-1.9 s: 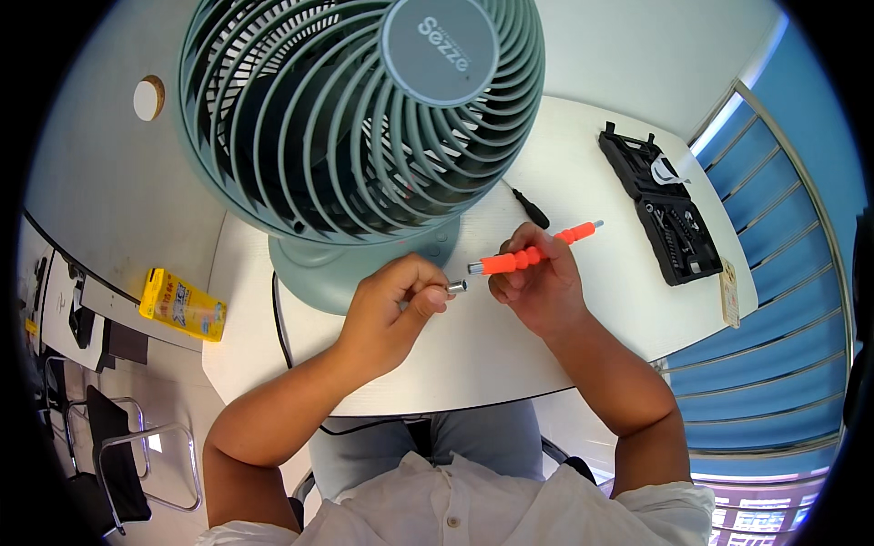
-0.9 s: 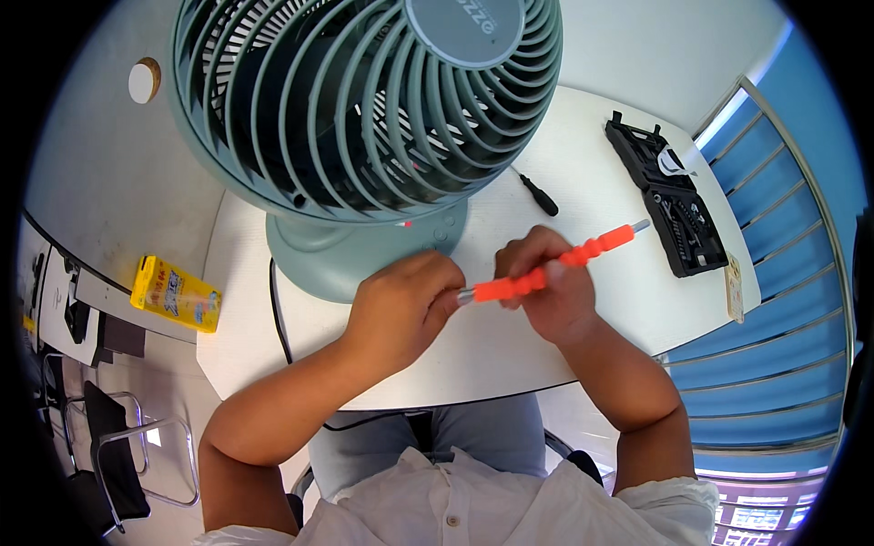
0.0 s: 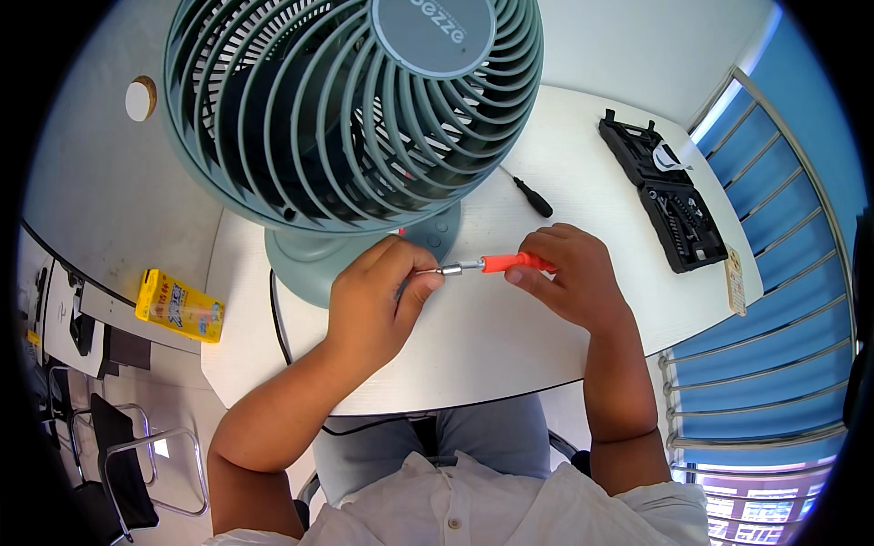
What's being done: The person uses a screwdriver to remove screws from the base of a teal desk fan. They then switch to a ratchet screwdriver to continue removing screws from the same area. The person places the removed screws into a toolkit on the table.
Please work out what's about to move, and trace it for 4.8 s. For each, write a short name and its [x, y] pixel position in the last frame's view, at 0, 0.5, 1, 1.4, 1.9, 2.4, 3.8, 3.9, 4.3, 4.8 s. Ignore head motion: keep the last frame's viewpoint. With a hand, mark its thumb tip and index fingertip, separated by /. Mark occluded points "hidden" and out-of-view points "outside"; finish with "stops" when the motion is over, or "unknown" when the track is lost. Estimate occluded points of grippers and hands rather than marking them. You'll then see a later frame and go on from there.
orange flexible screwdriver extension shaft: [527, 261] [525, 263] [506, 270] [503, 267] [499, 268] [507, 263] [506, 267] [507, 265] [506, 265] [481, 296]
silver metal socket driver: [445, 270] [440, 271] [441, 273] [438, 270] [431, 273] [428, 265] [425, 266] [426, 263] [430, 271] [447, 296]
left hand: [430, 272]/[419, 270] [428, 276]/[418, 271] [430, 278]/[423, 271] [428, 269]/[416, 270] [421, 264]/[405, 276] [415, 253]/[402, 279] [432, 275]/[418, 266] [437, 277]/[422, 268] [438, 279]/[425, 274] [449, 306]/[442, 287]
right hand: [502, 275]/[531, 265] [500, 280]/[530, 268] [485, 283]/[514, 275] [481, 283]/[509, 270] [478, 285]/[507, 268] [485, 279]/[513, 265] [486, 281]/[506, 267] [486, 281]/[509, 264] [487, 280]/[511, 261] [487, 295]/[496, 308]

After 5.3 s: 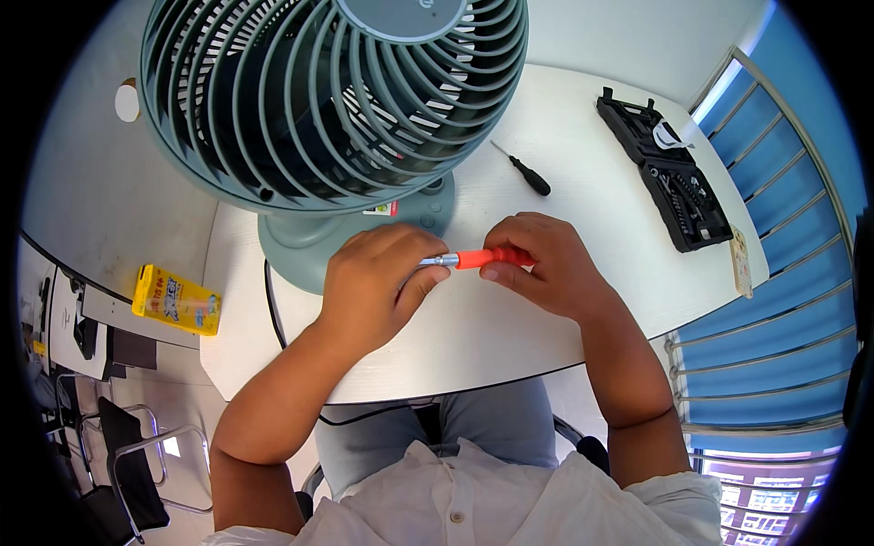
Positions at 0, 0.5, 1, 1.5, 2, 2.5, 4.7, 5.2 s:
left hand: [442, 272]/[434, 252] [436, 263]/[424, 249] [437, 266]/[427, 251] [437, 275]/[432, 262] [429, 269]/[427, 260] [433, 268]/[436, 262] [413, 249]/[436, 262] [415, 241]/[433, 268]

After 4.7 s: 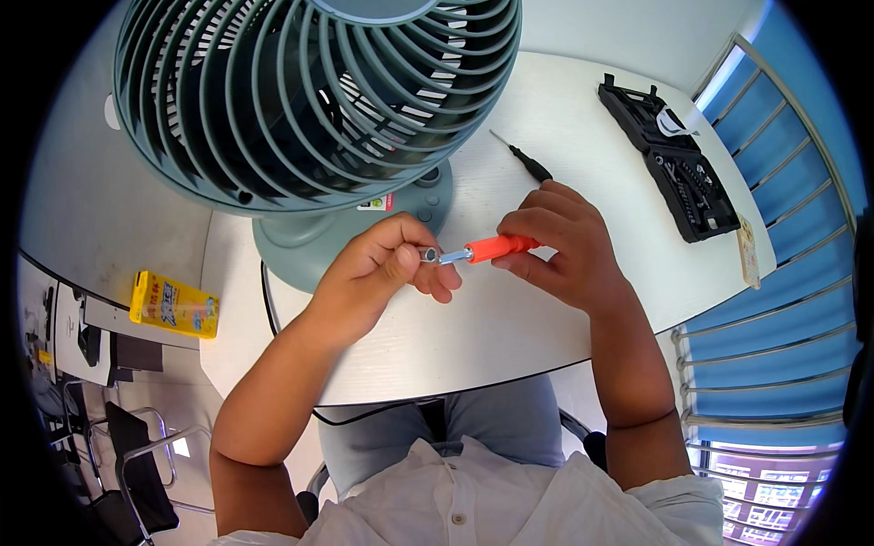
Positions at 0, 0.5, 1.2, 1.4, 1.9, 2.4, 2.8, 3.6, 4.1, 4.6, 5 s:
orange flexible screwdriver extension shaft: [512, 244] [510, 245] [498, 243] [497, 246] [488, 249] [477, 252] [493, 245] [483, 248] [484, 249] [495, 242] [491, 245]
left hand: [407, 246]/[433, 258] [408, 237]/[431, 264] [432, 259]/[417, 253] [431, 257]/[415, 250] [430, 252]/[407, 257] [420, 242]/[405, 279] [430, 258]/[417, 245] [424, 248]/[405, 259] [430, 255]/[419, 265] [421, 253]/[412, 237] [422, 255]/[413, 241]

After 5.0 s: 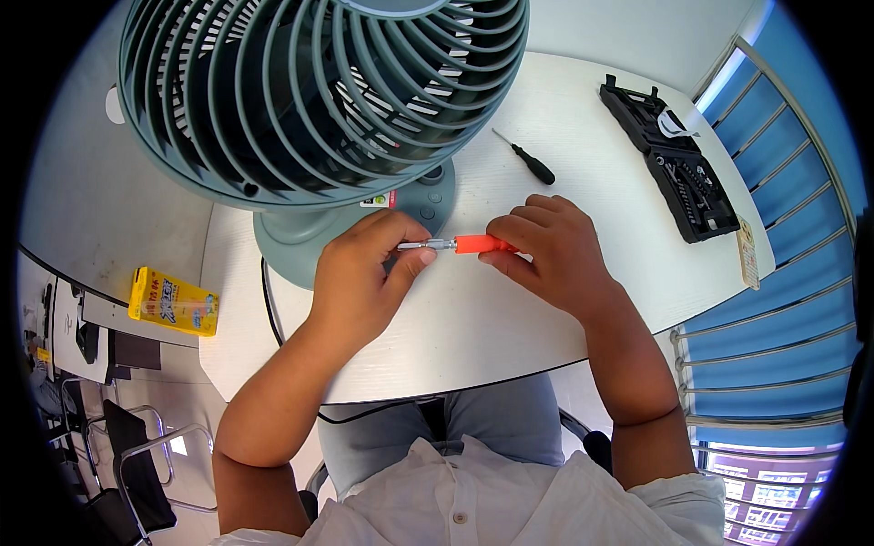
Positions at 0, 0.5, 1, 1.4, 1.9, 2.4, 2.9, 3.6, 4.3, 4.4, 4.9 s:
orange flexible screwdriver extension shaft: [494, 243] [490, 246] [481, 253] [498, 237] [541, 215] [678, 162] [666, 167] [517, 234] [520, 210] [507, 221] [492, 230]
silver metal socket driver: [426, 244] [426, 246] [428, 249] [396, 231] hidden hidden hidden hidden hidden hidden hidden
dark steel screwdriver bit: hidden hidden hidden hidden hidden hidden hidden [469, 259] [429, 237] stops
left hand: [425, 253]/[416, 239] [429, 255]/[418, 243] [427, 257]/[419, 242] [399, 240]/[396, 237] [444, 282]/[431, 254] [430, 272]/[416, 243] [427, 274]/[406, 244] [444, 274]/[435, 251] [420, 248]/[409, 234] [424, 248]/[415, 233] [420, 247]/[416, 234]
right hand: [486, 256]/[499, 242] [482, 259]/[496, 244] [482, 266]/[493, 255] [478, 263]/[495, 239] [540, 214]/[539, 197] [677, 172]/[682, 170] [668, 178]/[670, 175] [488, 257]/[481, 244] [496, 230]/[490, 208] [486, 242]/[483, 221] [480, 244]/[485, 231]

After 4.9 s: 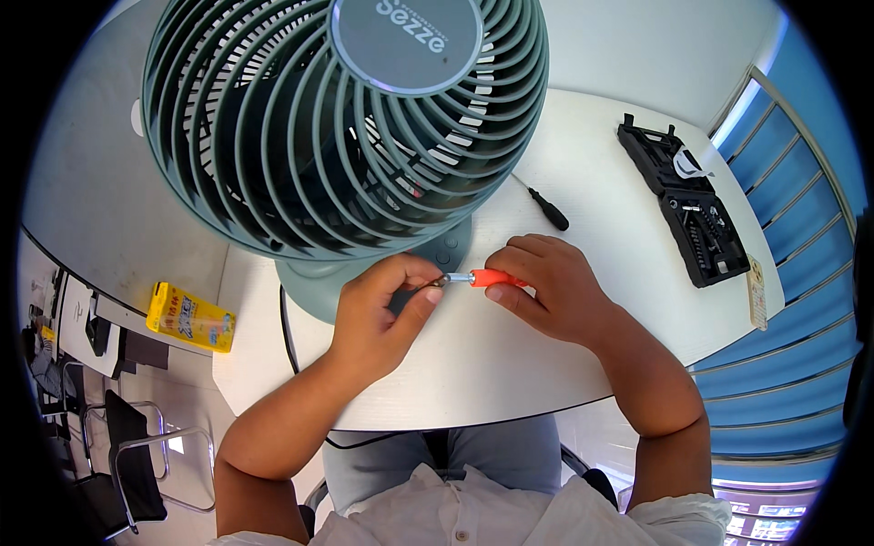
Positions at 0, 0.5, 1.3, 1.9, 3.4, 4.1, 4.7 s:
orange flexible screwdriver extension shaft: [503, 278] [506, 277] [543, 237] [540, 243] [516, 224] [489, 285] [508, 316]
dark steel screwdriver bit: [438, 281] [438, 279] [433, 284] [434, 287] [422, 264] [450, 290] [465, 314]
left hand: [433, 291]/[430, 279] [432, 286]/[431, 273] [438, 292]/[431, 276] [438, 295]/[434, 274] [417, 269]/[410, 259] [440, 297]/[434, 293] [458, 318]/[453, 307]
right hand: [490, 291]/[496, 278] [492, 290]/[495, 276] [608, 193]/[578, 200] [602, 205]/[572, 207] [570, 193]/[549, 222] [485, 300]/[486, 277] [496, 301]/[502, 325]

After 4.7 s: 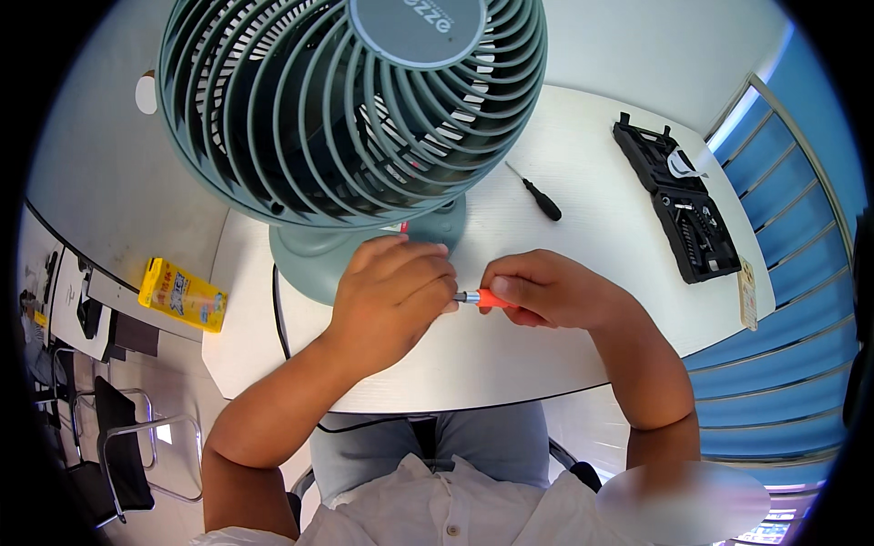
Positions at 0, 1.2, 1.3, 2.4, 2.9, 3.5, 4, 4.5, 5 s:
orange flexible screwdriver extension shaft: [500, 300] [474, 284] [474, 283] [484, 283] [494, 277] [492, 280] [515, 270] [512, 274] [497, 279]
dark steel screwdriver bit: [457, 296] hidden hidden [441, 291] [442, 285] [449, 285] [448, 290] [450, 292] [443, 292]
left hand: [450, 300]/[445, 289] [450, 294]/[437, 278] [450, 294]/[437, 278] [444, 301]/[433, 302] [441, 297]/[429, 282] [437, 294]/[427, 279] [448, 302]/[433, 281] [449, 306]/[430, 293] [444, 305]/[428, 294]
right hand: [489, 284]/[494, 309] [477, 286]/[483, 282] [477, 287]/[483, 281] [481, 298]/[488, 272] [486, 289]/[497, 273] [496, 274]/[500, 280] [500, 295]/[500, 271] [497, 299]/[497, 277] [485, 297]/[485, 279]

